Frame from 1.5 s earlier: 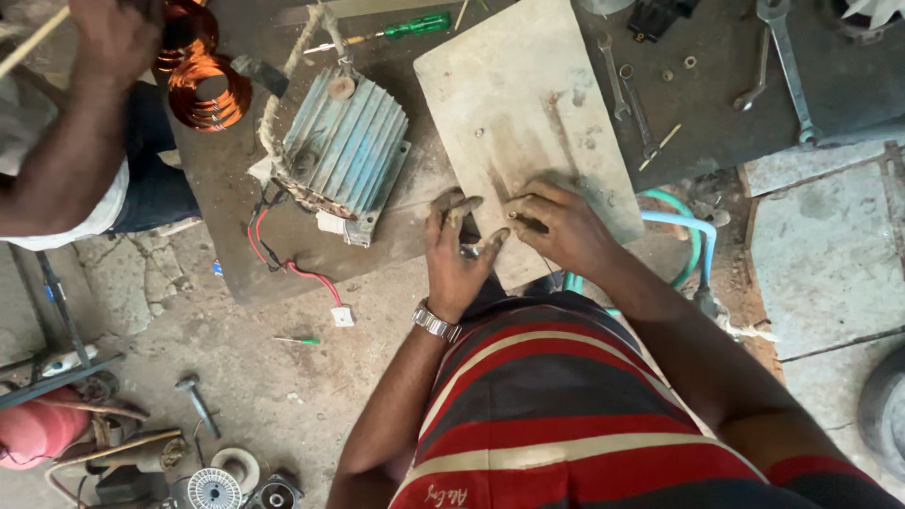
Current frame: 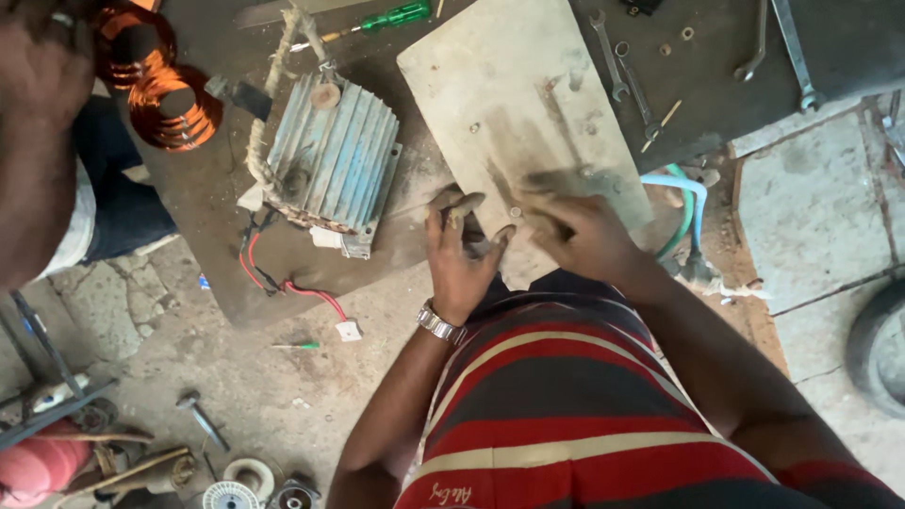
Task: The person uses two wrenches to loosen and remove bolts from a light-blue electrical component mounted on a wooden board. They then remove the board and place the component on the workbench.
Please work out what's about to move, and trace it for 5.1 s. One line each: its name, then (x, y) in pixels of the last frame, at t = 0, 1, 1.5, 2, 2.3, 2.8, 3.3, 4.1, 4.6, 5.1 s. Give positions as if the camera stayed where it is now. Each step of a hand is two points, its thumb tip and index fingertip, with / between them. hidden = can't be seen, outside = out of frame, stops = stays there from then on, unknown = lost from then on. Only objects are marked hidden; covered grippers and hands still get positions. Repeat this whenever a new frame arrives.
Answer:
small metal hex nut: (665, 49) (654, 67) (550, 93) (546, 85) (547, 84) (555, 87) stops
left hand: (510, 231)/(479, 195) (517, 219)/(491, 189) (522, 216)/(492, 186) (523, 214)/(494, 186) (524, 215)/(493, 186) (523, 215)/(489, 185) (523, 217)/(486, 185) (531, 212)/(515, 184) (520, 217)/(504, 210) (512, 209)/(498, 180)
right hand: (536, 227)/(533, 197) (640, 65)/(643, 52) (541, 97)/(546, 84) (540, 97)/(540, 81) (540, 97)/(538, 77) (559, 105)/(562, 88) (601, 67)/(577, 59) (604, 56)/(578, 44) (662, 18)/(643, 23) (580, 79)/(579, 64)

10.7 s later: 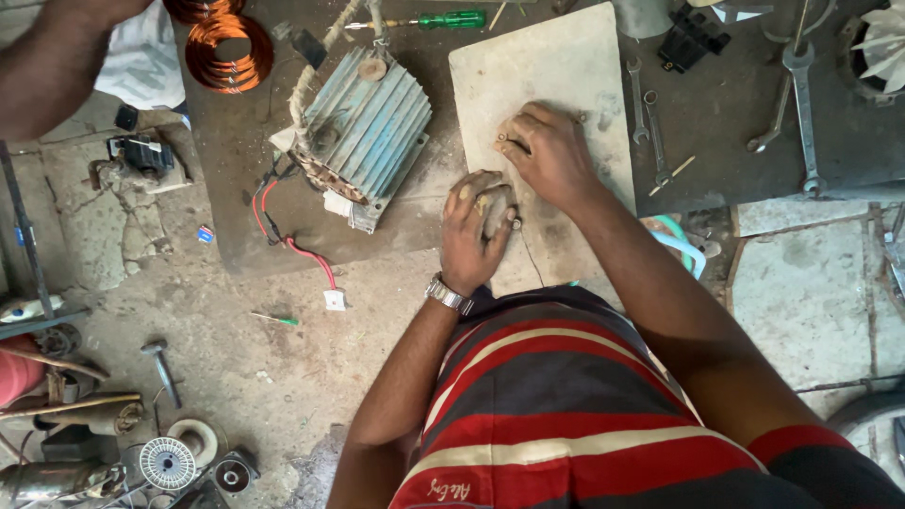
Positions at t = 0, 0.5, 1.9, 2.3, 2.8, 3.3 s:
right hand: (499, 146)/(507, 135) (487, 137)/(510, 140) (504, 149)/(499, 126) (504, 152)/(505, 136) (489, 150)/(505, 113) (489, 153)/(504, 120)

